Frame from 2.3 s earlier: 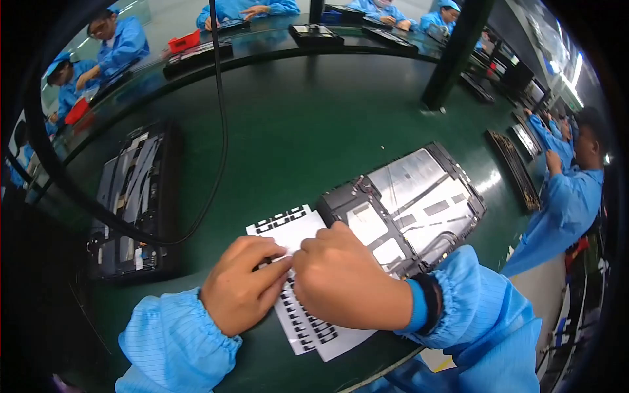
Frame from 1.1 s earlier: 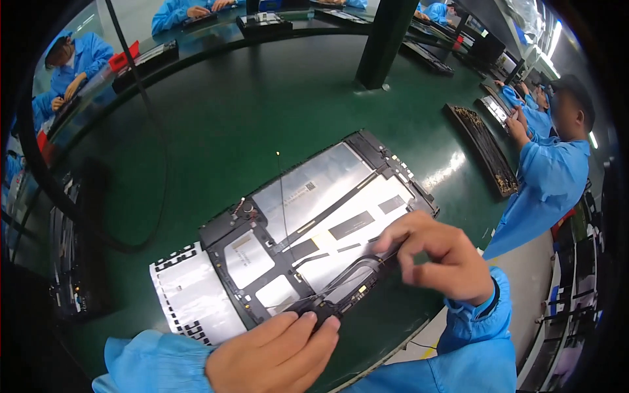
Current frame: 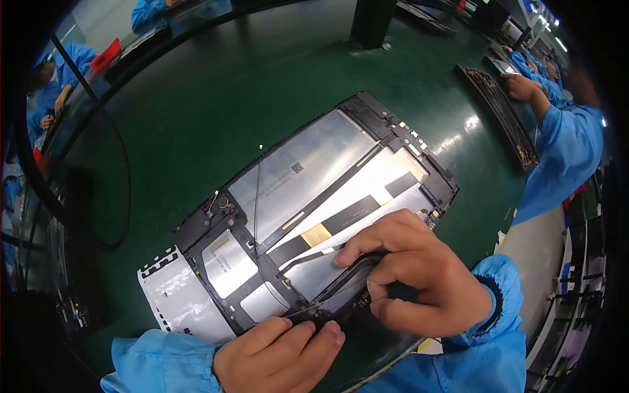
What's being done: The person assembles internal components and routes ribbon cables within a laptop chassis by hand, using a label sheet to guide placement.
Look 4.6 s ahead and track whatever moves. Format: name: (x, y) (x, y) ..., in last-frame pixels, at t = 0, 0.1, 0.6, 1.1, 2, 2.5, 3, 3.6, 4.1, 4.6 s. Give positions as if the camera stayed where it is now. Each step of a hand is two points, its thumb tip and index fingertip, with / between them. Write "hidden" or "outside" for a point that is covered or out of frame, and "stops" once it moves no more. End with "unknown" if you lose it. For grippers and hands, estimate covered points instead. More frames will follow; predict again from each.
white sheet of black labels: (183, 300) (183, 300) (183, 300) (183, 300) (183, 300) (197, 302) (201, 291) (223, 344) stops
left hand: (310, 358)/(332, 339) (308, 358)/(333, 340) (327, 351)/(346, 329) (326, 352)/(346, 328) (315, 367)/(360, 344) (183, 316)/(191, 302) (181, 314)/(185, 297) (248, 356)/(271, 339) (370, 303)/(399, 274) (380, 307)/(410, 274)
right hand: (381, 306)/(385, 302) (383, 305)/(386, 302) (379, 305)/(382, 302) (389, 308)/(390, 294) (396, 296)/(396, 293) (210, 335)/(205, 327) (194, 326)/(194, 314) (471, 212)/(468, 213) (432, 235)/(438, 230) (432, 241)/(436, 236)

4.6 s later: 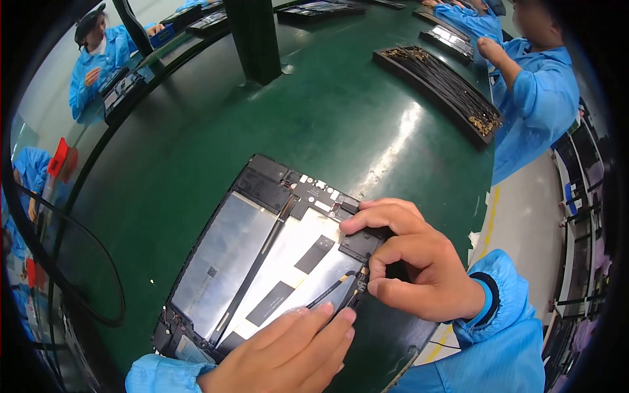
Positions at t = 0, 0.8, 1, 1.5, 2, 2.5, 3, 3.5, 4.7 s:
open laptop chassis on black tray: (272, 273) (272, 273) (272, 273) (272, 273) (272, 273) (285, 247) (75, 338) (95, 357) (94, 356)
left hand: (329, 365)/(346, 337) (338, 358)/(357, 327) (336, 359)/(357, 329) (334, 339)/(363, 303) (224, 312)/(210, 262) (221, 273)/(208, 225) (73, 374)/(59, 337) (96, 383)/(81, 363) (88, 385)/(87, 365)
right hand: (376, 287)/(378, 282) (386, 288)/(380, 276) (383, 286)/(379, 276) (369, 268)/(368, 262) (395, 300)/(397, 282) (366, 346)/(374, 246) (112, 374)/(66, 298) (123, 375)/(93, 336) (95, 352)/(89, 312)

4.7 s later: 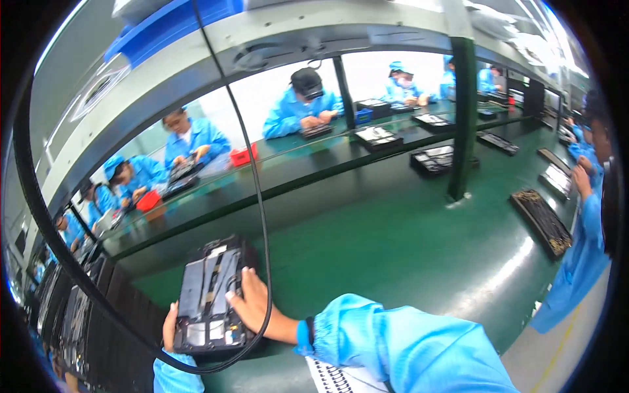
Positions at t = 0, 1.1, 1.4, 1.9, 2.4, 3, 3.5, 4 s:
open laptop chassis on black tray: (442, 159) (434, 162) (423, 168) (384, 194) (366, 200) (379, 200) (433, 314) (427, 316)
left hand: (174, 302)/(192, 294) (290, 390)/(285, 379) (294, 389)/(291, 378) (341, 334)/(341, 304) (341, 217)/(316, 205) (320, 207)/(308, 202) outside/(334, 376) (336, 369)/(344, 356)
right hand: (229, 293)/(247, 268) (418, 182)/(421, 177) (404, 185)/(407, 181) (351, 219)/(356, 214) (397, 187)/(408, 194) (443, 186)/(433, 182) (496, 265)/(486, 256) (414, 353)/(413, 349)

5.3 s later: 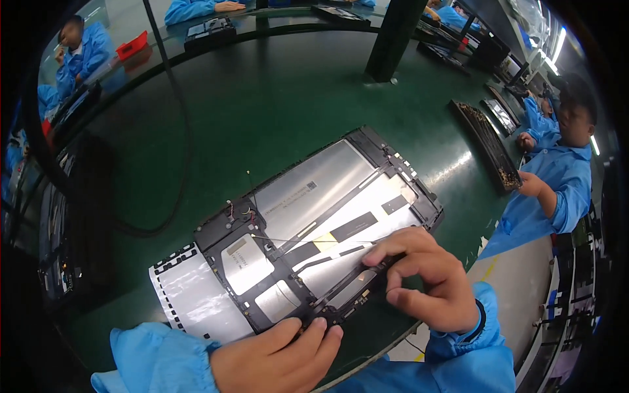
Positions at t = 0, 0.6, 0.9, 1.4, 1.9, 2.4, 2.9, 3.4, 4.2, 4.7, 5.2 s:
white sheet of black labels: (197, 300) (197, 300) (197, 300) (197, 300) (197, 300) (197, 300) (207, 312) (203, 311) (215, 334) hidden hidden
left hand: (299, 369)/(327, 347) (303, 360)/(326, 342) (331, 355)/(348, 333) unknown
right hand: (393, 293)/(394, 291) (381, 307)/(379, 303) (379, 303)/(383, 299) (383, 307)/(383, 297) (380, 307)/(379, 295) (376, 330)/(371, 320) (235, 356)/(235, 348) (214, 358)/(208, 340) (356, 361)/(363, 356) (428, 242)/(429, 242) (425, 251)/(427, 248)

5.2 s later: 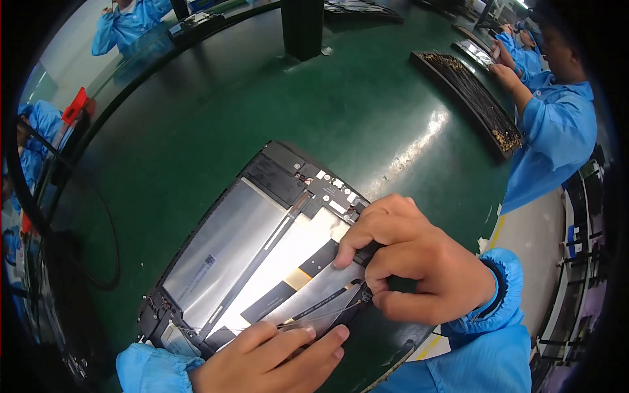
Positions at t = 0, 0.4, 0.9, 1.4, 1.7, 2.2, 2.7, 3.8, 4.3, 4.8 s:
open laptop chassis on black tray: (260, 257) (260, 257) (260, 257) (260, 257) (260, 257) (260, 257) (260, 257) (275, 279) (167, 285) hidden
left hand: (312, 375)/(332, 352) (316, 375)/(333, 353) (342, 359)/(361, 331) (339, 356)/(355, 332) (341, 355)/(356, 331) (355, 356)/(367, 321) (324, 369)/(341, 340) (210, 254)/(198, 215) (116, 280)/(111, 196) unknown
right hand: (386, 296)/(387, 295) (391, 298)/(392, 296) (389, 296)/(390, 294) (398, 297)/(395, 290) (395, 296)/(390, 288) (389, 300)/(387, 294) (403, 283)/(399, 275) (322, 379)/(352, 321) (256, 330)/(290, 172) unknown

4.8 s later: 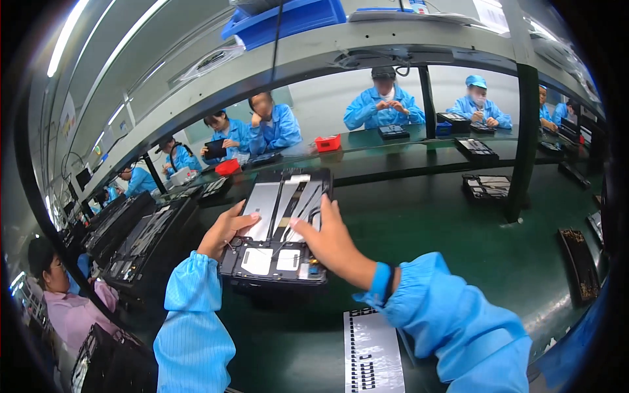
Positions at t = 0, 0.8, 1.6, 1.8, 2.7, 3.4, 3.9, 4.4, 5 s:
open laptop chassis on black tray: (278, 226) (272, 249) (281, 243) stops
open laptop chassis on black tray: (491, 187) (491, 187) (481, 193) (474, 194) (433, 174) (490, 268) (465, 313) (450, 298) (450, 298)
white sheet of black labels: hidden hidden hidden (403, 325) (403, 325) (403, 325) (390, 333) (387, 332) (382, 330)
left hand: (261, 215)/(263, 203) (245, 237)/(249, 226) (410, 273)/(420, 253) (425, 231)/(423, 212) (389, 187)/(373, 180) (386, 324)/(411, 302) (386, 368)/(390, 337) (373, 347)/(388, 331) (362, 350)/(380, 334)
right hand: (293, 222)/(327, 197) (279, 252)/(308, 227) (475, 213)/(479, 203) (450, 219)/(458, 209) (469, 170)/(481, 171) (554, 263)/(539, 261) (531, 284)/(523, 288) (409, 347)/(411, 342) (382, 348)/(387, 342)

